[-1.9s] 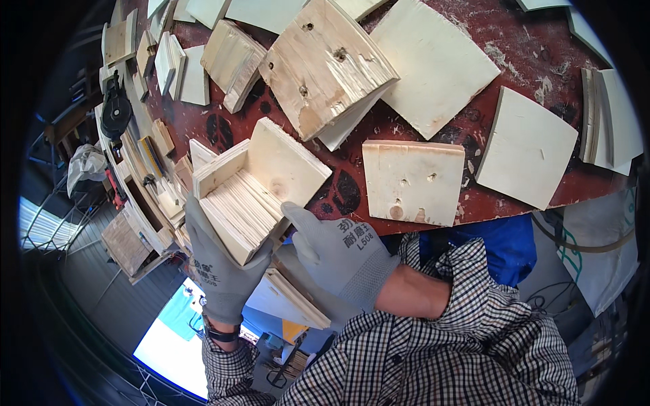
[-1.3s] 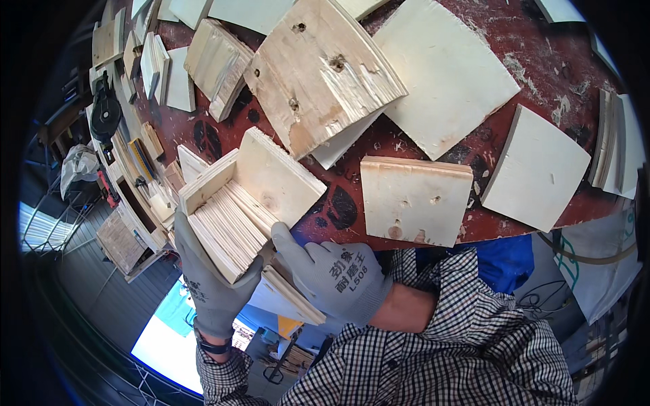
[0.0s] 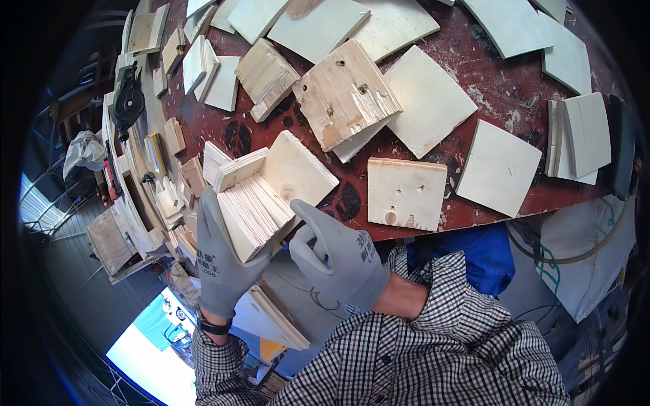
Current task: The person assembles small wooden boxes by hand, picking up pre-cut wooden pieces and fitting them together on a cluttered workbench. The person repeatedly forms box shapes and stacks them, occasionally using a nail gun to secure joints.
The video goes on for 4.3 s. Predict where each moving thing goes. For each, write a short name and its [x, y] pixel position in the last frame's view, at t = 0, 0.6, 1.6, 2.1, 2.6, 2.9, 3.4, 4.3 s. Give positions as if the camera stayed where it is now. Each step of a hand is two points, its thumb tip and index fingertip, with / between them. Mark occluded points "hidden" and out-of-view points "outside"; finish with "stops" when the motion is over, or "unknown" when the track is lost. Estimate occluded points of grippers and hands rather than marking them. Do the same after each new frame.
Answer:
partly assembled wooden box: [268, 193] [275, 168] [273, 217] [272, 180] [287, 156] [288, 156] [282, 156] [280, 157]
pale square plywood piece: [237, 229] [255, 193] [245, 206] [466, 105] [455, 108] [460, 104] [439, 170] [439, 170]
left hand: [270, 242]/[216, 190] [275, 222]/[218, 175] [248, 270]/[188, 274] [293, 233]/[237, 249] [299, 202]/[248, 201] [300, 203]/[249, 205] [301, 200]/[248, 196] [292, 206]/[254, 199]
right hand: [294, 259]/[297, 205] [246, 231]/[289, 189] [264, 227]/[281, 212] [512, 133]/[497, 125] [488, 132]/[483, 135] [486, 132]/[501, 119] [288, 195]/[288, 150] [314, 186]/[282, 145]

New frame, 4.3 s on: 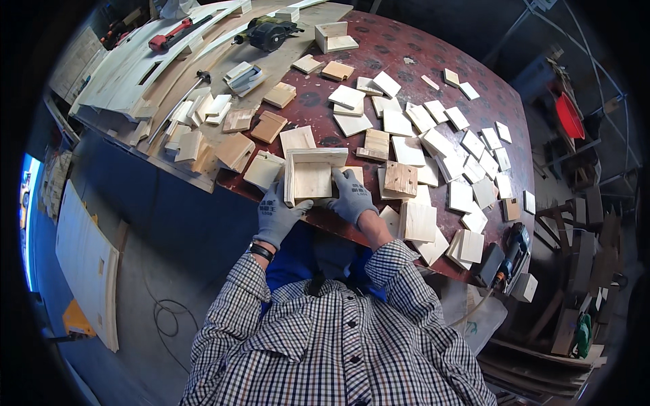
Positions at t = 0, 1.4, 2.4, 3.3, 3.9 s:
partly assembled wooden box: [313, 176] [313, 175] [317, 173] [333, 170] [333, 170]
left hand: [311, 201]/[292, 176] [306, 192]/[286, 171] [314, 195]/[286, 168] [320, 191]/[293, 165] [319, 191]/[293, 164]
right hand: [326, 204]/[334, 171] [317, 201]/[333, 173] [319, 201]/[336, 172] [482, 242]/[486, 221] [466, 224]/[473, 206]

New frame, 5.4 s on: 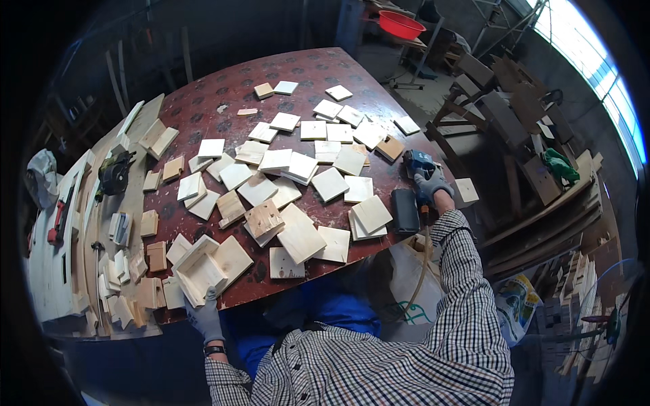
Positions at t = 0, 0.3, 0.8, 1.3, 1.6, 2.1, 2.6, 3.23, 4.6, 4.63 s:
blue pneumatic nail gun: [421, 173] [432, 168] [482, 156] [284, 244] [219, 261] [225, 253] [226, 251] [218, 270] [459, 245] [463, 242]
left hand: [213, 286]/[192, 284] [219, 285]/[194, 281] [222, 279]/[194, 273] [223, 277]/[195, 271] [227, 276]/[196, 270] [230, 275]/[200, 271] [230, 276]/[202, 272] [230, 277]/[197, 272] [216, 286]/[195, 282] [215, 287]/[195, 282]
right hand: [420, 177]/[437, 169] [422, 185]/[431, 180] [473, 171]/[475, 169] [293, 251]/[299, 255] [215, 267]/[226, 265] [223, 262]/[232, 260] [225, 259]/[234, 257] [219, 283]/[229, 279] [442, 265]/[445, 261] [447, 259]/[450, 258]

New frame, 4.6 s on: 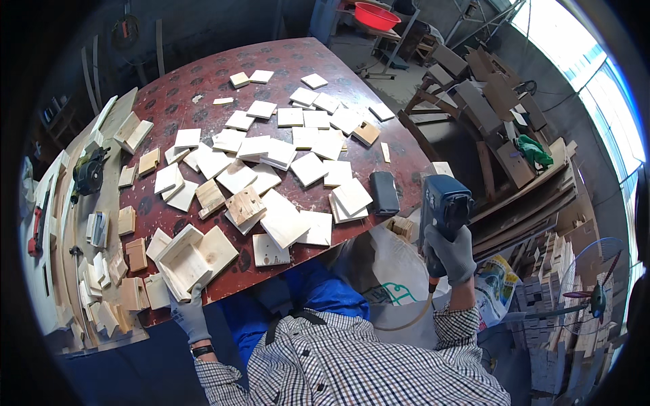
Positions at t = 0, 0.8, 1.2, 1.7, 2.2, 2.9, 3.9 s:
blue pneumatic nail gun: [442, 216] [402, 158] [411, 159] [402, 171] stops
left hand: [196, 284]/[175, 282] [196, 284]/[176, 283] [203, 282]/[181, 281] [201, 283]/[182, 283] [203, 285]/[190, 284] [200, 283]/[188, 285] [207, 286]/[186, 279]
right hand: [428, 232]/[431, 232] [397, 170]/[410, 156] [403, 167]/[415, 156] [215, 279]/[209, 240] [214, 277]/[208, 247] [210, 276]/[207, 247] [209, 265]/[209, 245]

